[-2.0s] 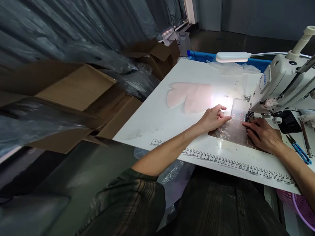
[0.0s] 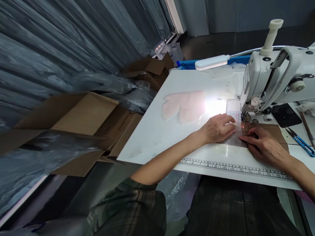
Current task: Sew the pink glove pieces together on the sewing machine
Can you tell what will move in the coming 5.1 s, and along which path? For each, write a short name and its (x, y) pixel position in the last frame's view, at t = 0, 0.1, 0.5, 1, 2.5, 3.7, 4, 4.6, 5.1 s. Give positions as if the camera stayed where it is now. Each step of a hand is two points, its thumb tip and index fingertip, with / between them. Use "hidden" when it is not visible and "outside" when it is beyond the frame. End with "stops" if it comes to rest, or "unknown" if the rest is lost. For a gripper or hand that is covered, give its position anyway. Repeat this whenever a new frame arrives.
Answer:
clear plastic piece: (232, 131) (234, 130) (235, 132) (234, 132) (237, 133) (242, 130) (241, 132) (242, 129) (241, 129)
left hand: (234, 128)/(232, 128) (238, 132)/(236, 132) (240, 125)/(238, 120) (237, 126)/(241, 118) (237, 135)/(237, 129) (240, 132)/(241, 133) (238, 133)/(240, 133) (238, 132)/(240, 131) (235, 127)/(242, 124)
right hand: (248, 141)/(238, 137) (248, 141)/(238, 138) (247, 134)/(238, 131) (247, 134)/(238, 129) (247, 134)/(240, 129) (249, 130)/(240, 128) (251, 131)/(242, 128) (255, 124)/(250, 125) (252, 126)/(246, 122)

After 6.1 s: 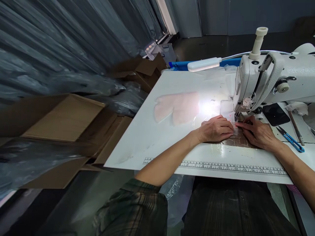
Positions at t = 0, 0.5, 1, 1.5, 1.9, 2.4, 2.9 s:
clear plastic piece: (234, 130) (234, 127) (232, 123) (232, 120) (232, 117) stops
left hand: (233, 133)/(232, 134) (232, 138)/(228, 137) (230, 137)/(230, 132) (230, 133)/(232, 127) (231, 131)/(232, 123) (231, 129)/(232, 120) (229, 120)/(232, 108)
right hand: (243, 128)/(235, 124) (242, 132)/(234, 127) (239, 129)/(235, 123) (240, 130)/(235, 125) (245, 126)/(238, 121) (249, 115)/(249, 125) (249, 122)/(247, 122)

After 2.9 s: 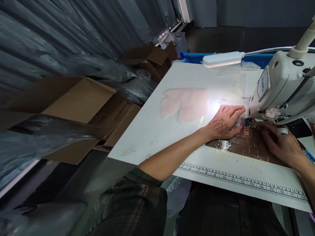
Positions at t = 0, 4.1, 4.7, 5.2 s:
left hand: (241, 125)/(246, 112) (190, 105)/(186, 110) (217, 128)/(220, 123) (219, 128)/(216, 129)

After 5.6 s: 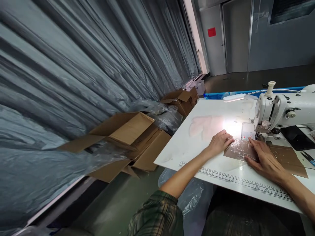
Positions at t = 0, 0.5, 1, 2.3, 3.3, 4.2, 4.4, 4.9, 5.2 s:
clear plastic piece: (240, 148) (249, 158) (246, 156) (250, 149) (252, 149) (255, 148) (255, 148) (255, 149) (249, 148)
left hand: (234, 141)/(232, 140) (251, 161)/(252, 157) (234, 115)/(233, 117) (247, 142)/(243, 137) (238, 130)/(233, 133) (245, 133)/(246, 134) (249, 129)/(248, 133) (247, 134)/(247, 133) (248, 133)/(247, 141)
right hand: (247, 156)/(247, 137) (248, 155)/(244, 161) (246, 158)/(242, 157) (255, 148)/(258, 150) (263, 135)/(261, 145) (269, 143)/(271, 149) (269, 144)/(272, 150) (268, 149)/(270, 150) (245, 144)/(246, 145)

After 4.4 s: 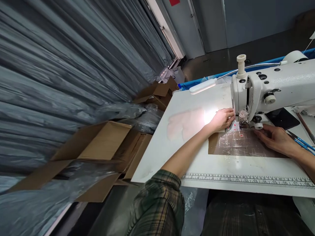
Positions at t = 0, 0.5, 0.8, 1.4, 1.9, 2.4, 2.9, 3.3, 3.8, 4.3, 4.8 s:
clear plastic piece: (241, 138) (241, 140) (233, 142) (233, 142) (232, 142) (234, 141) (234, 141) (233, 141) (233, 141) (236, 141) (236, 142)
left hand: (233, 117)/(233, 122) (230, 126)/(230, 124) (228, 126)/(231, 133) (230, 139)/(227, 129) (229, 138)/(226, 129) (229, 141)/(228, 131) (229, 141)/(228, 130) (229, 141)/(227, 130) (230, 140)/(227, 131) (239, 140)/(239, 137) (237, 134)/(240, 128)
right hand: (254, 132)/(258, 137) (253, 139)/(256, 137) (227, 140)/(230, 139) (245, 141)/(237, 138) (244, 140)/(237, 135) (247, 141)/(239, 137) (249, 141)/(239, 137) (248, 143)/(240, 141) (249, 148)/(240, 147) (248, 148)/(240, 146) (247, 144)/(239, 139)

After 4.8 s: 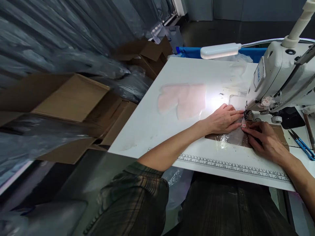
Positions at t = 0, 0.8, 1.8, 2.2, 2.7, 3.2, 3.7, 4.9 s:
left hand: (240, 124)/(243, 118) (240, 125)/(245, 118) (239, 132)/(241, 126) (242, 128)/(242, 120) (236, 134)/(240, 134) (239, 134)/(238, 136) (240, 135)/(239, 135) (240, 132)/(238, 134)
right hand: (249, 136)/(240, 130) (249, 135)/(240, 129) (250, 135)/(241, 128) (250, 134)/(241, 126) (255, 129)/(247, 124) (254, 126)/(250, 127) (244, 142)/(241, 134) (253, 126)/(246, 122)

